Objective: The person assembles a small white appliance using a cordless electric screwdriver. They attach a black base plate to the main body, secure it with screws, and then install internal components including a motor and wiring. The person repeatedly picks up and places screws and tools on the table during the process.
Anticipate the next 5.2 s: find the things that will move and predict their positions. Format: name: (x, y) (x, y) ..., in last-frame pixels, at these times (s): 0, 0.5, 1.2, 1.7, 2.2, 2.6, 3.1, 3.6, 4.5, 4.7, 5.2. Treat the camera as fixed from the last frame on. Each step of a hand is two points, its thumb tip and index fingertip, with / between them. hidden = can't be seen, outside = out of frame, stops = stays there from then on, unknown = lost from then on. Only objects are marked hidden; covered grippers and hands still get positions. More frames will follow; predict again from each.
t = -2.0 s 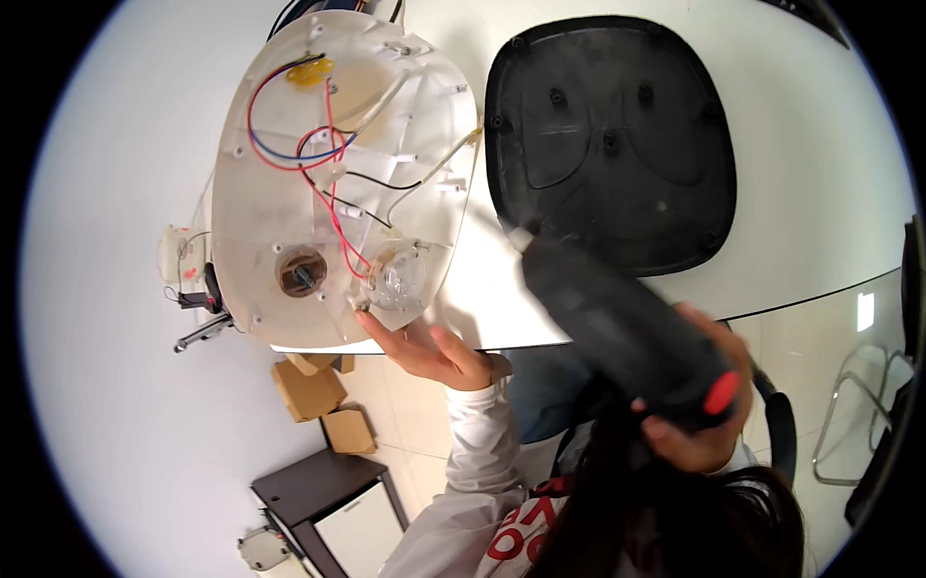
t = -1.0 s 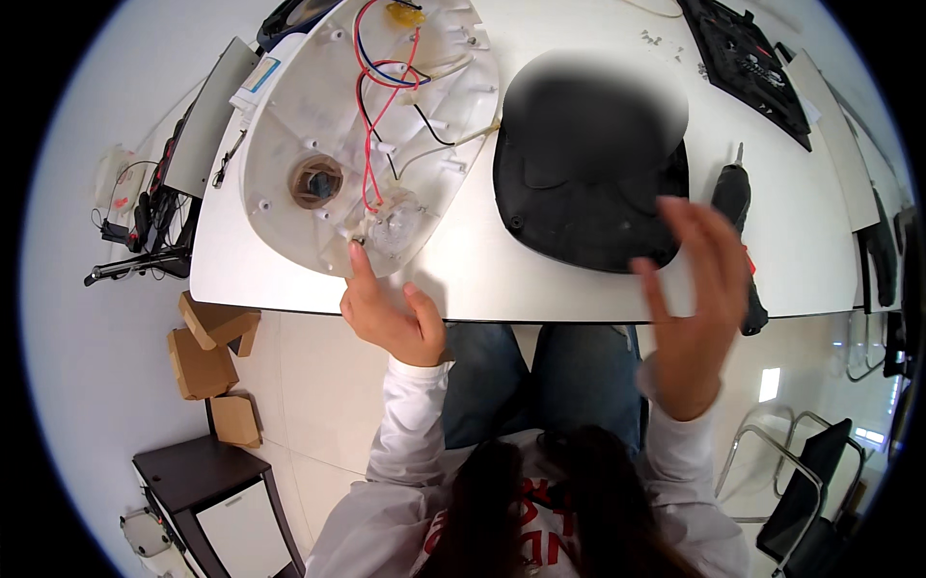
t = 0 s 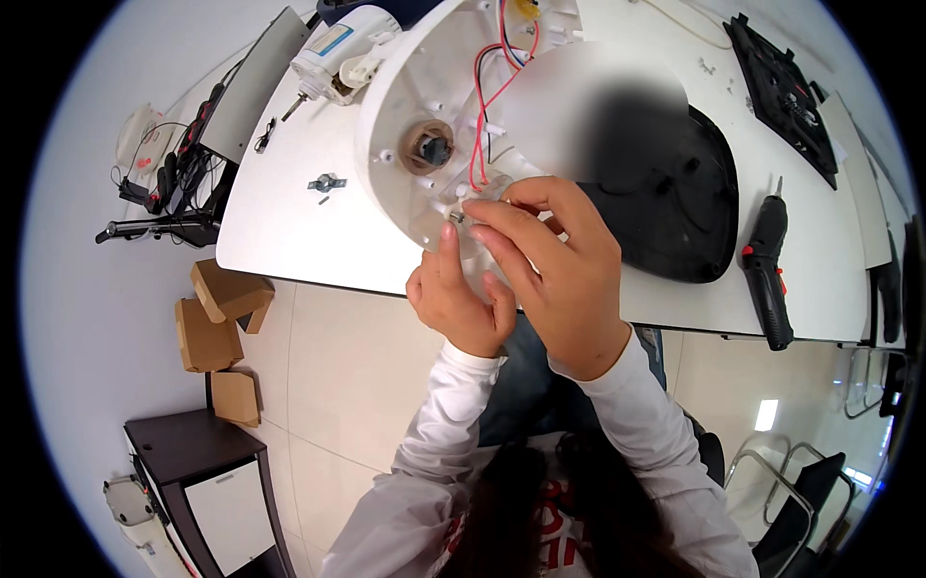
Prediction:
white appliance body with wiring: (460, 108) (475, 109) (476, 114) (472, 115) (463, 120) (454, 125) (426, 127) (419, 134) (426, 129) (419, 131) (415, 134)
small silver screw: (456, 217) (452, 219) (457, 218) (449, 224) (791, 191) (803, 164) (802, 152) (799, 151) (811, 162) (807, 157) (806, 157)
left hand: (489, 270)/(441, 225) (492, 269)/(450, 239) (492, 272)/(455, 244) (489, 272)/(449, 246) (465, 283)/(420, 256) (463, 285)/(409, 248) (454, 292)/(387, 253) (443, 299)/(375, 261) (451, 295)/(382, 256) (448, 297)/(377, 257) (442, 301)/(376, 264)
right hand: (494, 232)/(481, 209) (483, 234)/(476, 214) (483, 229)/(480, 208) (477, 236)/(474, 220) (790, 209)/(801, 196) (802, 170)/(803, 167) (805, 159)/(806, 158) (801, 156)/(801, 156) (812, 167)/(814, 161) stops

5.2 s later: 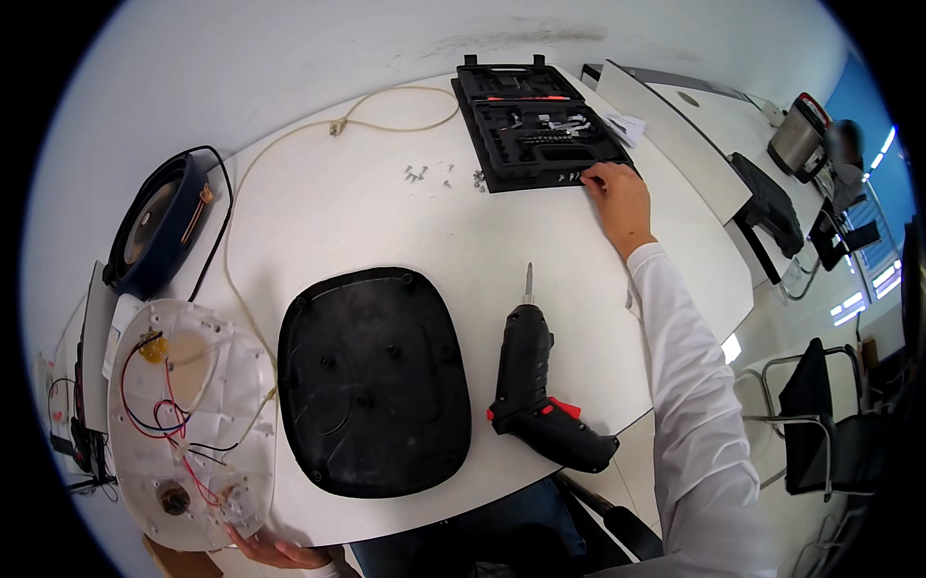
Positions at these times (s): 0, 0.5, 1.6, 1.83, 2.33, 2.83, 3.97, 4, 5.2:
black and red cordless screwdriver: (531, 392) (531, 392) (531, 392) (531, 392) (540, 379) (543, 441) (296, 464) (295, 466) (293, 447)
white appliance body with wiring: (191, 422) (197, 402) (203, 404) (206, 400) (211, 394) (207, 418) (217, 410) stops
left hand: (272, 543)/(223, 527) (291, 513)/(243, 496) (295, 510)/(242, 488) (299, 508)/(245, 486) (298, 501)/(247, 484) (286, 512)/(241, 502) (296, 511)/(270, 491) stops
right hand: (588, 179)/(589, 177) (612, 170)/(612, 163) (625, 173)/(620, 167) (597, 336)/(585, 303) (561, 411)/(572, 363) (541, 484)/(561, 439) (332, 514)/(322, 468) (333, 515)/(320, 473) (333, 494)/(324, 451)

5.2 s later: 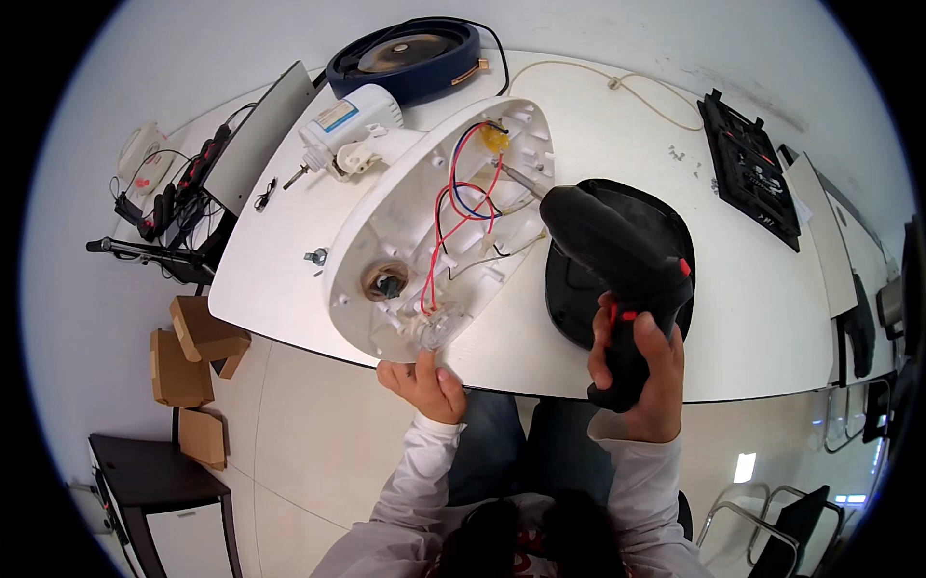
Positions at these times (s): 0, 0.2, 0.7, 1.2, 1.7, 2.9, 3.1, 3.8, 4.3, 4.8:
black and red cordless screwdriver: (625, 267) (619, 271) (630, 258) (635, 251) (639, 250) (637, 253) (644, 256) (707, 272) (700, 265) (702, 257)
left hand: (442, 368)/(425, 338) (441, 369)/(425, 339) (442, 370)/(428, 340) (445, 369)/(434, 339) (446, 367)/(432, 342) (449, 368)/(436, 337) (448, 370)/(435, 339) (514, 456)/(491, 423) (538, 436)/(542, 405) (505, 436)/(523, 396)
right hand: (640, 318)/(606, 295) (619, 328)/(599, 308) (647, 306)/(617, 294) (666, 286)/(633, 284) (668, 287)/(634, 276) (667, 293)/(632, 270) (678, 295)/(640, 274) (716, 312)/(686, 288) (721, 303)/(688, 274) (720, 302)/(687, 276)

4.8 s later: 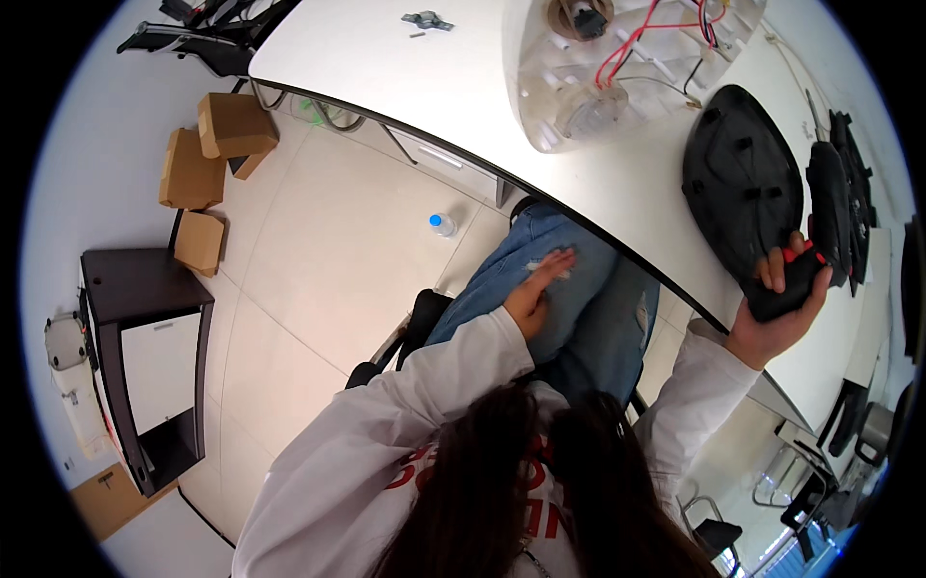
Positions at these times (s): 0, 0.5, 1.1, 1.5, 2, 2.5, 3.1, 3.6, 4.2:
black and red cordless screwdriver: (822, 224) (819, 227) (807, 315) (789, 300) (800, 303) (800, 303) (800, 303) (800, 303) (795, 298)
small silver screw: hidden hidden hidden (578, 350) (644, 342) (786, 309) (817, 204) (836, 204) hidden
left hand: (536, 300)/(576, 263) (518, 310)/(563, 278) (490, 263)/(498, 232) (560, 361)/(536, 289) (636, 354)/(621, 270) (631, 295)/(655, 281) (616, 252)/(594, 229) (593, 333)/(610, 325) (573, 387)/(564, 383)
right hand: (825, 274)/(807, 229) (826, 274)/(805, 238) (787, 336)/(824, 324) (767, 328)/(809, 305) (649, 366)/(677, 348) (780, 326)/(796, 312) (819, 212)/(822, 206) (848, 267)/(842, 250) (763, 337)/(800, 297)

